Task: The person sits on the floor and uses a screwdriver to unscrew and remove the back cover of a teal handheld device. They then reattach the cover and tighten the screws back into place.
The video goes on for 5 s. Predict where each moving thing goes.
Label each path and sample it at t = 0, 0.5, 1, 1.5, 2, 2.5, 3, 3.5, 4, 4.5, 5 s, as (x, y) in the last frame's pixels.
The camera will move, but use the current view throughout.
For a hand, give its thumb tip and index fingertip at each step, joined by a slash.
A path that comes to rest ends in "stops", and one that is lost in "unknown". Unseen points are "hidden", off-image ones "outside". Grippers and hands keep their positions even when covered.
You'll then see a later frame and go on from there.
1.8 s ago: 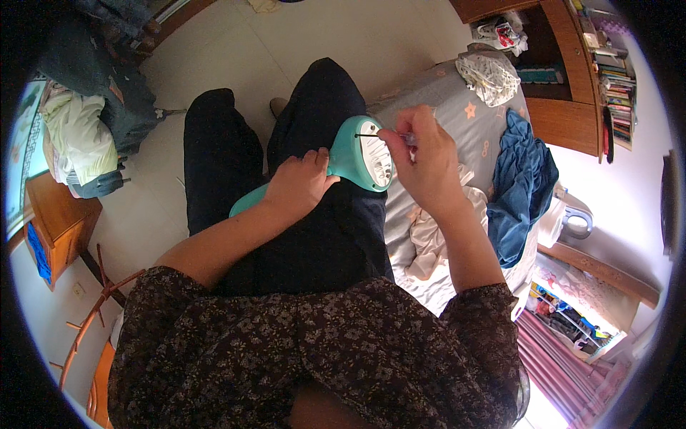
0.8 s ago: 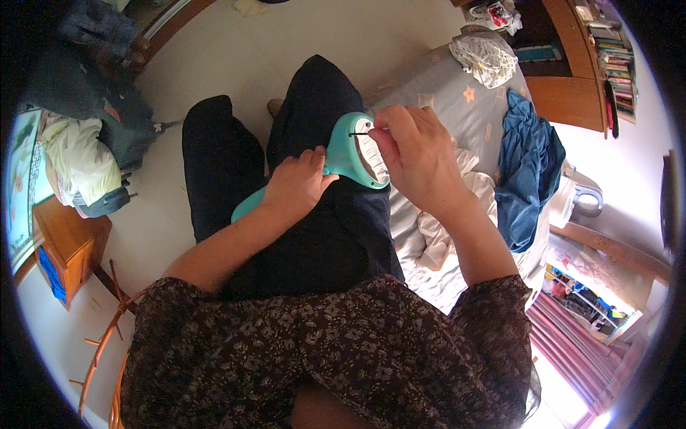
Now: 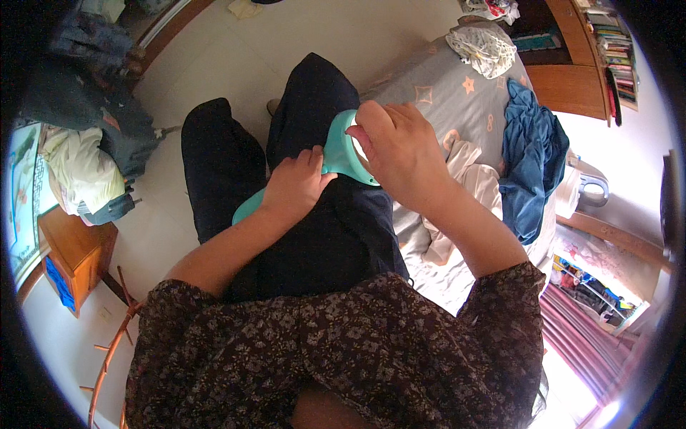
clear-handled screwdriver: (364, 129) (352, 131) (363, 128) (353, 129) (362, 108) (356, 124) (340, 123) (357, 117) (357, 120) (358, 123) hidden
right hand: (353, 133)/(368, 128) (358, 141)/(359, 127) (382, 138)/(387, 133) (380, 136)/(380, 131) (350, 117)/(363, 108) (394, 70)/(379, 91) (371, 57)/(365, 105) (386, 65)/(368, 96) (368, 111)/(350, 126) (384, 104)/(374, 106) (356, 118)/(350, 132)

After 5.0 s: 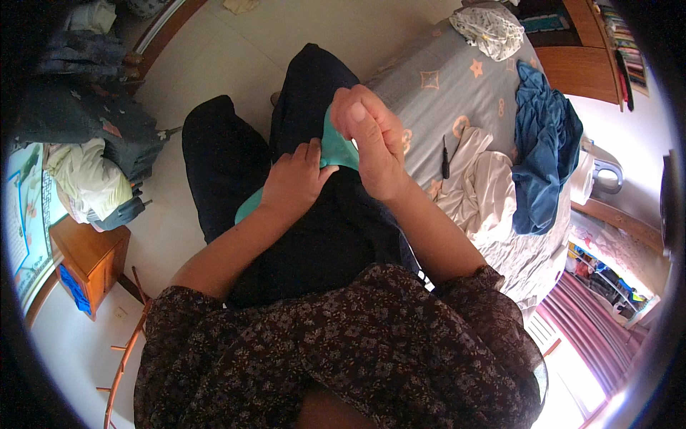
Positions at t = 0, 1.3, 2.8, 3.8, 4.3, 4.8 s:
teal handheld garment steamer: (333, 149) (333, 146) (333, 145) (283, 124) (273, 109) (287, 116)
clear-handled screwdriver: hidden hidden (386, 127) (433, 148) (412, 150) (427, 135)
left hand: (332, 170)/(314, 144) (334, 169)/(314, 142) (331, 165)/(312, 139) (295, 137)/(270, 102) (291, 125)/(259, 93) (300, 132)/(275, 95)
right hand: (347, 113)/(343, 128) (334, 103)/(322, 111) (468, 95)/(430, 144) (474, 135)/(470, 119) (460, 132)/(441, 126) (441, 151)/(462, 136)

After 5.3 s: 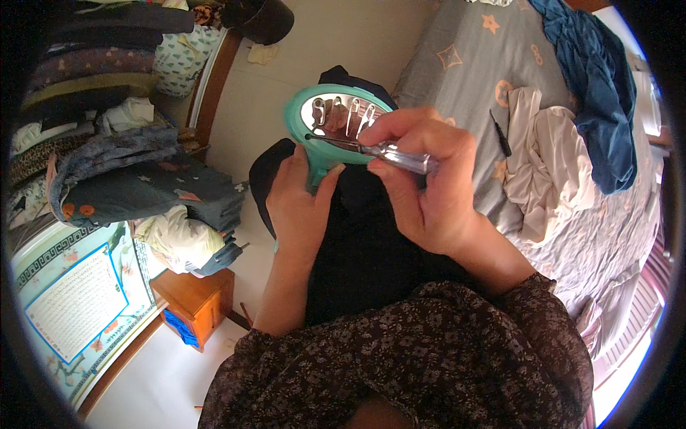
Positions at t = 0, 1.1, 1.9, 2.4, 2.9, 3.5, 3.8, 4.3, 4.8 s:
teal handheld garment steamer: (322, 157) (386, 158) (386, 159) (389, 157) (395, 158) stops
clear-handled screwdriver: (377, 151) (405, 122) (381, 115) (373, 120) (391, 111) (374, 120) (382, 108) (381, 116) (378, 105)
left hand: (335, 169)/(304, 144) (389, 180)/(367, 159) (390, 182)/(369, 166) (393, 181)/(373, 168) (396, 181)/(377, 171) stops
right hand: (373, 160)/(403, 141) (399, 123)/(417, 114) (379, 111)/(403, 105) (376, 120)/(390, 106) (384, 110)/(408, 105) (393, 108)/(382, 106) (380, 114)/(391, 102) (389, 118)/(388, 108) (350, 98)/(370, 90)

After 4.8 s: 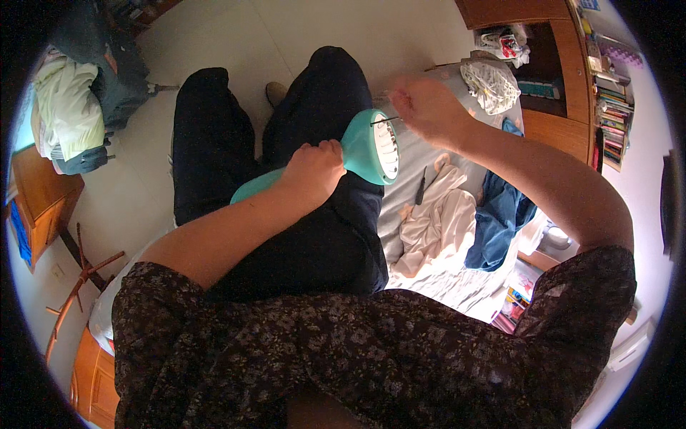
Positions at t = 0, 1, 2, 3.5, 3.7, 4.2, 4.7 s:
clear-handled screwdriver: (398, 116) (398, 122) (388, 119) (377, 126) (386, 125) (405, 123) (399, 118)
right hand: (387, 95)/(398, 100) (391, 119)/(408, 115) (397, 136)/(392, 129) (399, 136)/(389, 125) (396, 128)/(391, 122) (401, 115)/(421, 122) (396, 113)/(401, 95)

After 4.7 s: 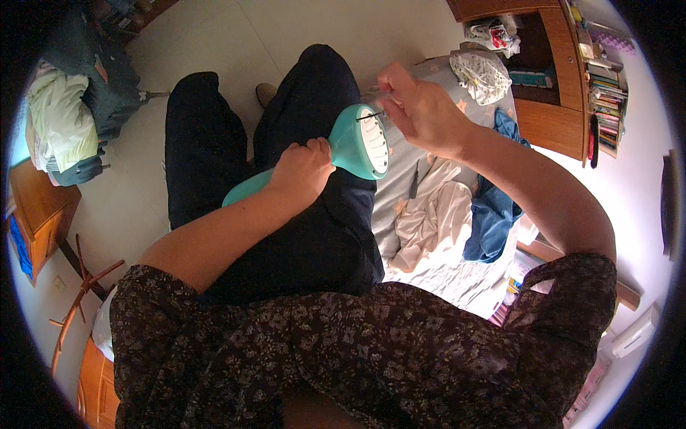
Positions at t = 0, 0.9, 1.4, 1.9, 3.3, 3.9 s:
right hand: (382, 107)/(386, 89) (389, 101)/(399, 92) (396, 120)/(406, 101) (393, 115)/(402, 96) (394, 117)/(405, 123) (387, 129)/(387, 119)

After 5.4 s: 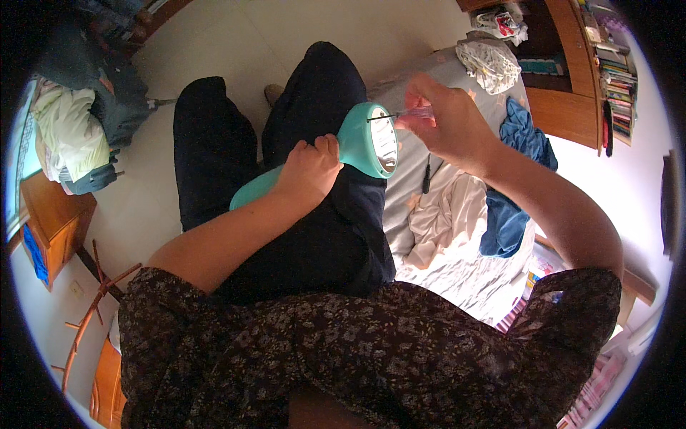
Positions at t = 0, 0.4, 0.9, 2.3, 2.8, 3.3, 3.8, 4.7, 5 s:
right hand: (399, 123)/(410, 106) (395, 114)/(402, 99) (402, 122)/(400, 104) (397, 125)/(398, 92) (397, 116)/(399, 93) (407, 123)/(408, 106) (398, 125)/(395, 101) (401, 115)/(408, 95) (400, 118)/(413, 104)

